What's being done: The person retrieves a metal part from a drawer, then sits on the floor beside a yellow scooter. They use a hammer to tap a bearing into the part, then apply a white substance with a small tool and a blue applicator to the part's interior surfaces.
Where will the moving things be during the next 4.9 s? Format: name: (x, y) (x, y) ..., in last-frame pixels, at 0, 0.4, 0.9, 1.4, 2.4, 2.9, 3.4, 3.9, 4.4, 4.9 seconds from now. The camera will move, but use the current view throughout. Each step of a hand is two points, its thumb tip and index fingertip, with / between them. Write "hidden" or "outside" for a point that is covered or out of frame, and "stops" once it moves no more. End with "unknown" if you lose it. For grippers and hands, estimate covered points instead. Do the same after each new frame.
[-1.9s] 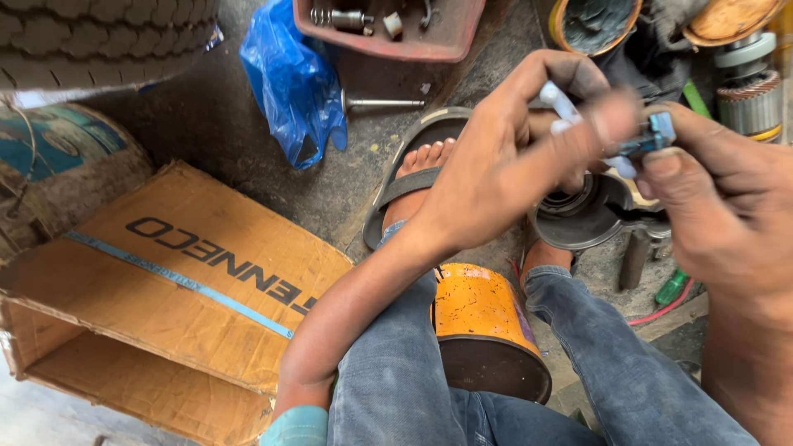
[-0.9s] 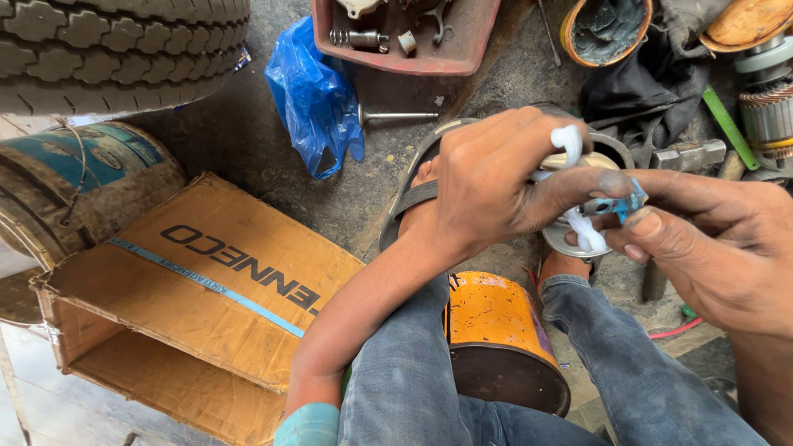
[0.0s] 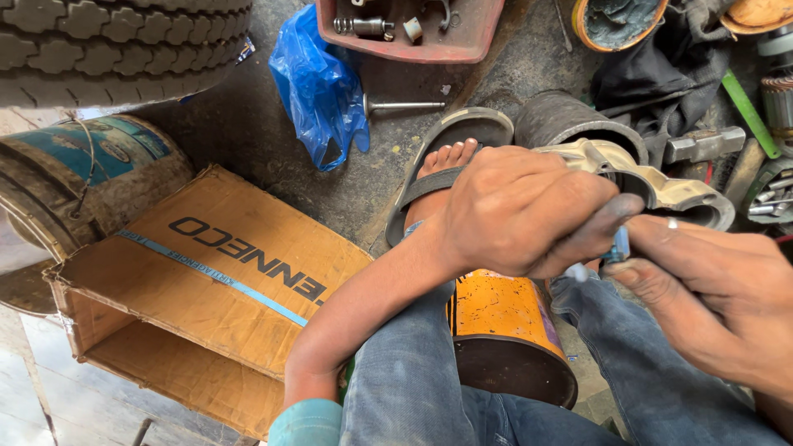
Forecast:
white plastic fork lever: (577, 271) (632, 328) (607, 274) (445, 45) (640, 179) (643, 235) (630, 251) (613, 244) (605, 256) (604, 262)
small blue plastic piece: (617, 245) (576, 315) (591, 206) (609, 66) (717, 223) (678, 216) (659, 228) (660, 228) (648, 239) (630, 240)
left hand: (616, 216)/(600, 196) (722, 273)/(750, 242) (644, 219)/(634, 190) (389, 55)/(405, 52) (608, 194)/(628, 156) (612, 241)/(627, 211) (622, 267)/(623, 232) (600, 253)/(614, 228) (579, 253)/(609, 230) (571, 260)/(609, 236)
right hand: (628, 273)/(614, 237) (559, 315)/(535, 303) (617, 263)/(586, 255) (630, 95)/(642, 75) (692, 250)/(753, 191) (693, 225)/(690, 169) (665, 230)/(660, 190) (614, 252)/(670, 180) (617, 247)/(660, 191) (602, 276)/(639, 201)

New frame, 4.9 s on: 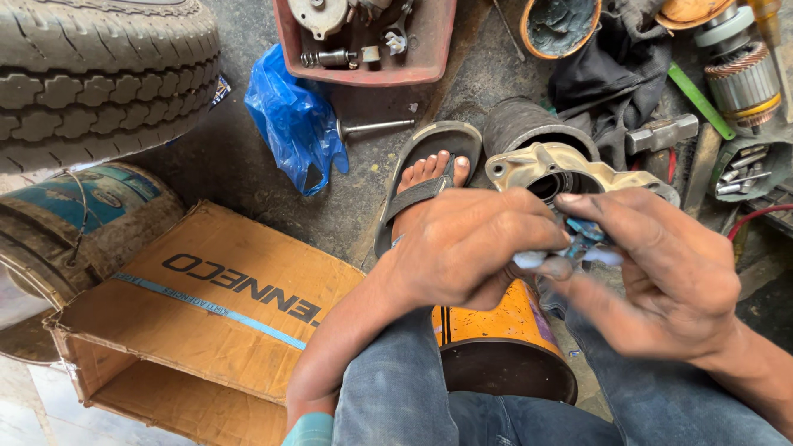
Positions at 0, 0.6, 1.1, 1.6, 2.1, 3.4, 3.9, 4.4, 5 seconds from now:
white plastic fork lever: (560, 256) (588, 203) (617, 213) (721, 96) (687, 67) outside outside (697, 94) (646, 28)
small blue plastic piece: (584, 233) (614, 212) (635, 227) (727, 119) (672, 76) hidden hidden hidden hidden
orange tub of dark grease: (560, 22) (560, 22) (560, 22) (560, 22) (560, 22) outside outside stops
round orange lid: (693, 10) (693, 10) (693, 10) (693, 10) (693, 10) outside outside (643, 78) (635, 89)
left hand: (531, 258)/(555, 232) (572, 227)/(576, 185) (571, 228)/(597, 199) (505, 125)/(484, 73) (479, 105)/(460, 65) (668, 34)/outside (680, 25)/outside outside (508, 40)/(509, 63)
right hand: (564, 269)/(585, 196) (610, 208)/(640, 173) (648, 230)/(663, 193) (710, 129)/(738, 109) (683, 99)/(690, 82) outside outside (669, 93)/(674, 87) (638, 54)/(666, 25)

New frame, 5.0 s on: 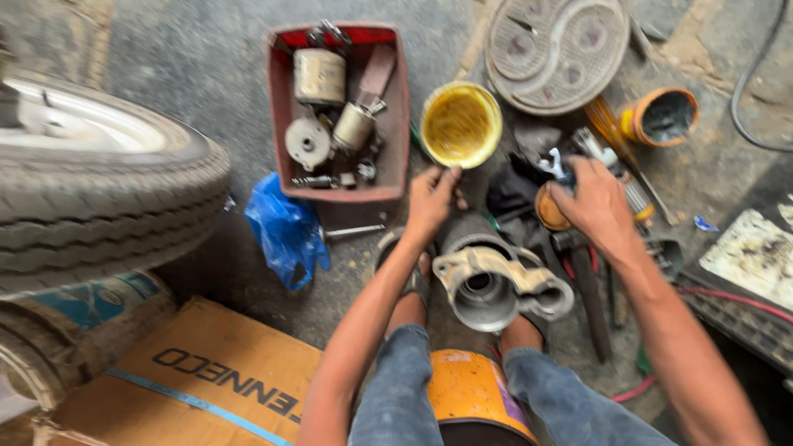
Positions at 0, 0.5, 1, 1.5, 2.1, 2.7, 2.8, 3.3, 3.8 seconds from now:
oil bottle with red nozzle: hidden outside outside (691, 98) (517, 87) (516, 77) (514, 88) (509, 94) (520, 75)
left hand: (456, 169)/(460, 185) (392, 225)/(396, 213) (373, 246)/(380, 239) (397, 229)/(403, 221) (418, 242)/(421, 223) (421, 248)/(424, 233) stops
right hand: (553, 179)/(569, 160) outside outside (686, 76)/(689, 111) (496, 122)/(536, 62) (497, 118)/(543, 56) (495, 127)/(532, 74) (485, 126)/(517, 74) (502, 105)/(518, 66)

